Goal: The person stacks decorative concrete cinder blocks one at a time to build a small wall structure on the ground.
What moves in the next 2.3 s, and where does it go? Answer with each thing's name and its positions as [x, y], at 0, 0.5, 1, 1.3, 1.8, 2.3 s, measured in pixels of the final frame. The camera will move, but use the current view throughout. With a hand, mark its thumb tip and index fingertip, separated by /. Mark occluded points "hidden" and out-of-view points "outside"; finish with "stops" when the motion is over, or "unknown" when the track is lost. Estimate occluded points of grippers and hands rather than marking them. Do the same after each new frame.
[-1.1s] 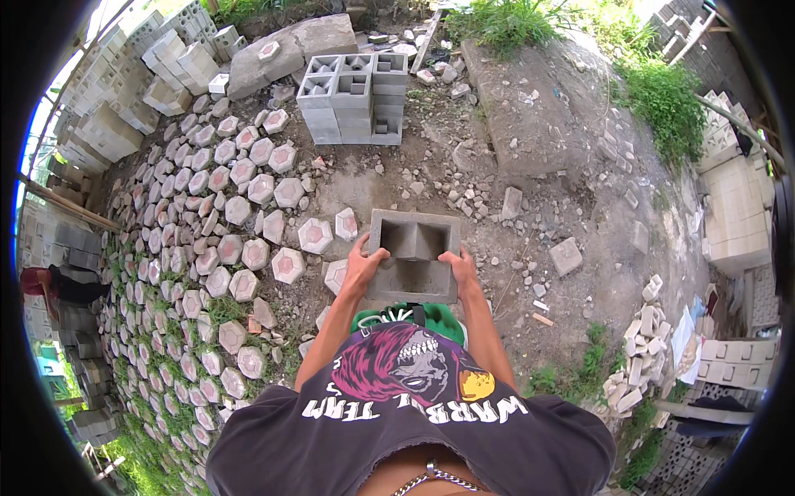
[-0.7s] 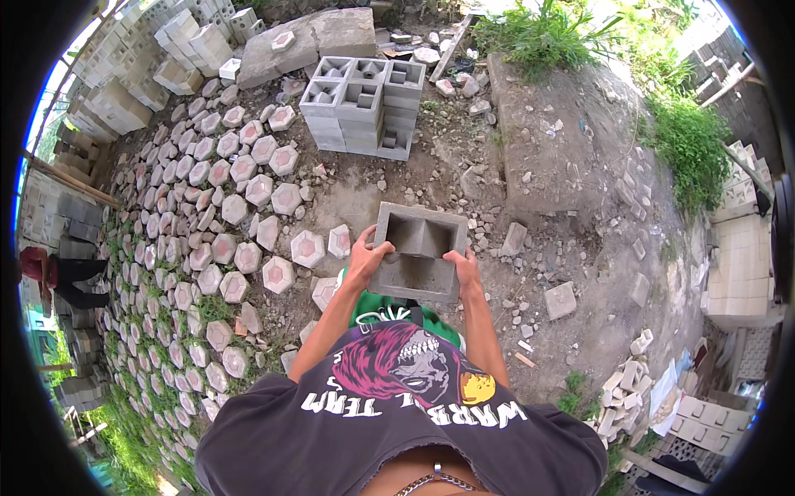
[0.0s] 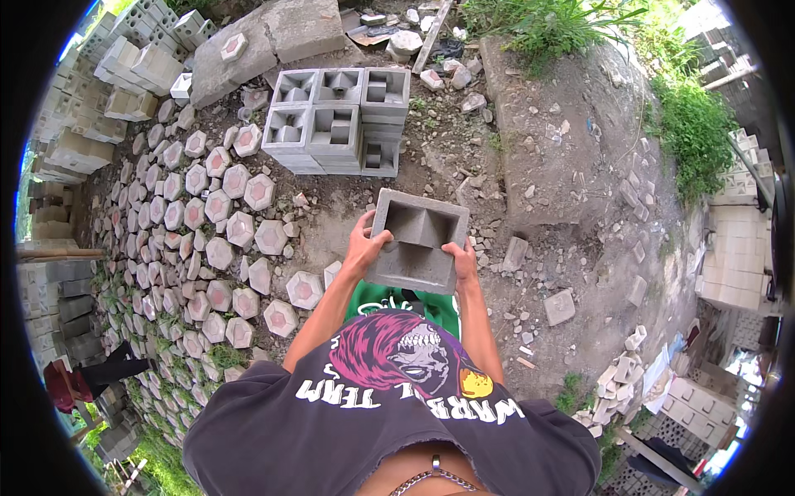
gray decorative concrete block: [417, 241] [418, 189] [416, 177] [406, 177] [396, 166] [396, 163]
left hand: [389, 239]/[374, 214] [393, 185]/[375, 171] [397, 173]/[382, 167] [389, 174]/[378, 170] [383, 165]/[376, 162] [382, 162]/[376, 160]
right hand: [444, 249]/[449, 234] [444, 193]/[446, 183] [441, 175]/[446, 169] [424, 174]/[428, 168] [411, 166]/[413, 160] unknown

